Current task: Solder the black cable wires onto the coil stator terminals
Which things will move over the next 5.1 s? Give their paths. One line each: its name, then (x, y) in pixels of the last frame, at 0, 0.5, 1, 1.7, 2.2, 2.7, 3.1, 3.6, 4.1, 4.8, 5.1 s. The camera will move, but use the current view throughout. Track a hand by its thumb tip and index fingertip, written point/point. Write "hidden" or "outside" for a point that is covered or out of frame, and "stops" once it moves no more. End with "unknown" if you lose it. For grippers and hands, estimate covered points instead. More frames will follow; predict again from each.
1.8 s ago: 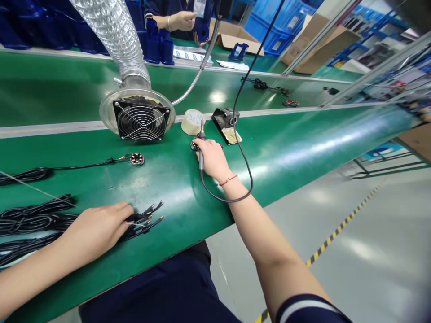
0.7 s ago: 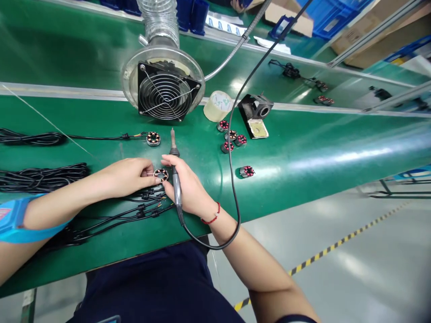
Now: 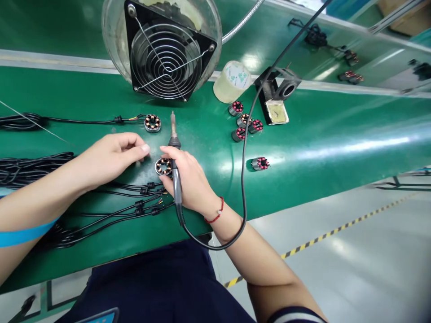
soldering iron: (176, 175) (179, 172) (190, 169) (193, 167) (201, 168) (194, 169) (192, 169) (187, 172) (194, 169) (221, 192) (218, 191)
copper coil stator: (164, 167) (164, 168) (171, 160) (173, 159) (168, 161) stops
black cable: hidden hidden hidden (160, 187) (147, 141) (153, 163) (152, 167) (152, 176) (147, 163) (152, 164) (152, 164)
left hand: (154, 150)/(144, 159) (150, 143)/(141, 152) (162, 163)/(154, 163) (158, 184)/(151, 187) (148, 148)/(143, 146) (155, 156)/(152, 158) (157, 161)/(149, 165) (159, 170)/(152, 173) (152, 161)/(149, 164) (150, 161)/(149, 166) (148, 162)/(148, 165)
right hand: (163, 174)/(155, 150) (163, 173)/(156, 151) (162, 170)/(170, 141) (180, 164)/(176, 138) (175, 162)/(178, 130) (165, 158)/(177, 132) (157, 159)/(174, 133) (159, 166)/(169, 142) (180, 155)/(177, 134) (192, 176)/(191, 172) (191, 177)/(191, 172)

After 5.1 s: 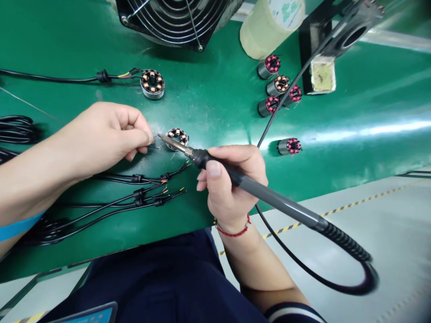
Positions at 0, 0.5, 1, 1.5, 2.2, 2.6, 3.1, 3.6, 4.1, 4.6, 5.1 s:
soldering iron: (253, 187) (252, 182) (183, 144) (186, 148) (198, 149) (190, 149) (237, 162) (263, 212) (260, 211) (226, 181) (186, 144)
black cable: (151, 144) (150, 142) (151, 138) (148, 138) (155, 141) (154, 139) (154, 142) (156, 143) (156, 143) (156, 142) (155, 134)
left hand: (145, 141)/(145, 145) (145, 140)/(146, 145) (147, 140)/(146, 144) (140, 136)/(142, 136) (153, 140)/(151, 142) (150, 136)/(147, 143) (150, 141)/(148, 147) (153, 138)/(147, 150) (154, 138)/(147, 149) (152, 138)/(147, 147) (145, 132)/(149, 135)
right hand: (210, 164)/(207, 156) (214, 158)/(213, 146) (166, 136)/(147, 105) (168, 145)/(147, 111) (166, 138)/(158, 103) (169, 140)/(156, 105) (199, 138)/(190, 113) (204, 176)/(206, 173) (207, 180)/(207, 171) (185, 145)/(166, 122) (176, 131)/(158, 100)

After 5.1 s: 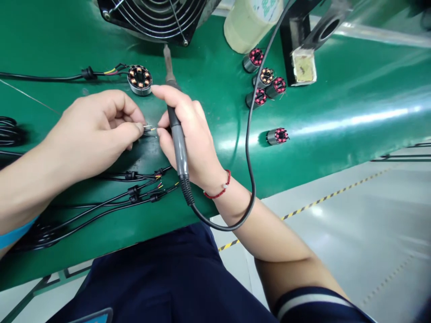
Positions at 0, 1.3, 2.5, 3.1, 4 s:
soldering iron: (178, 139) (190, 144) (241, 189) (240, 182) (184, 142)
left hand: (136, 128)/(140, 131) (140, 128)/(141, 134) (148, 124)/(146, 137) (147, 127)/(145, 137) (146, 130)/(144, 126)
right hand: (167, 127)/(147, 96) (176, 137)/(151, 107) (194, 163)/(198, 155) (191, 161)/(193, 133) (170, 124)/(152, 97)

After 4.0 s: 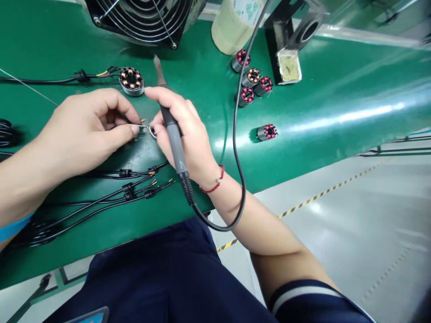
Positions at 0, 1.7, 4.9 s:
left hand: (139, 129)/(137, 125) (134, 114)/(128, 127) unknown
right hand: (161, 123)/(142, 97) (158, 134)/(135, 103) unknown

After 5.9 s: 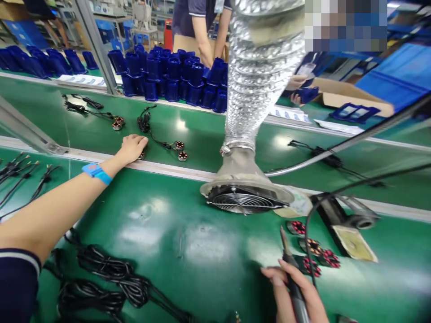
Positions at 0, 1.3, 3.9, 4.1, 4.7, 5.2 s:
soldering iron: hidden outside (257, 302) (256, 289) (237, 291) (258, 305)
bunch of coil stators: (139, 154) (152, 191) (286, 272) stops
copper coil stator: hidden hidden (240, 270) (235, 267) (229, 274) (239, 285)
black cable: hidden hidden (201, 287) (214, 281) (207, 295) (207, 295)
left hand: (148, 146)/(144, 139) (157, 164)/(158, 158) (190, 276)/(175, 283) (219, 273)/(210, 269) (231, 270)/(208, 263) (219, 248)/(209, 243)

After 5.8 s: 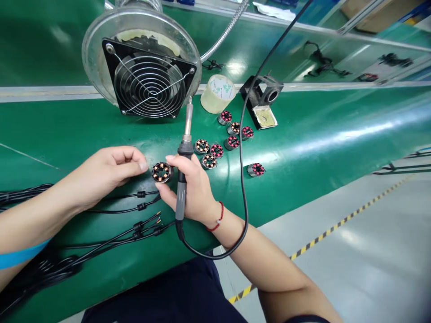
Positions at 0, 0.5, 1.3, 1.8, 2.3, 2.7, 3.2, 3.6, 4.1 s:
soldering iron: (182, 179) (186, 181) (184, 175) (166, 177) (162, 174) (158, 175) (178, 176) (175, 179) (174, 180)
copper coil stator: (161, 172) (164, 172) (162, 166) (147, 163) (149, 165) (150, 166) (163, 173) stops
left hand: (152, 165)/(141, 172) (154, 180)/(150, 186) (154, 176)/(150, 183) (135, 157)/(132, 161) (143, 165)/(136, 171) (147, 171)/(142, 177) (151, 170)/(145, 173) (142, 154)/(142, 157) (151, 159)/(143, 165)
right hand: (162, 179)/(160, 160) (159, 183)/(166, 154) (161, 176)/(165, 149) (149, 176)/(151, 148) (151, 171)/(147, 147) (148, 175)/(147, 149) (163, 181)/(158, 152) stops

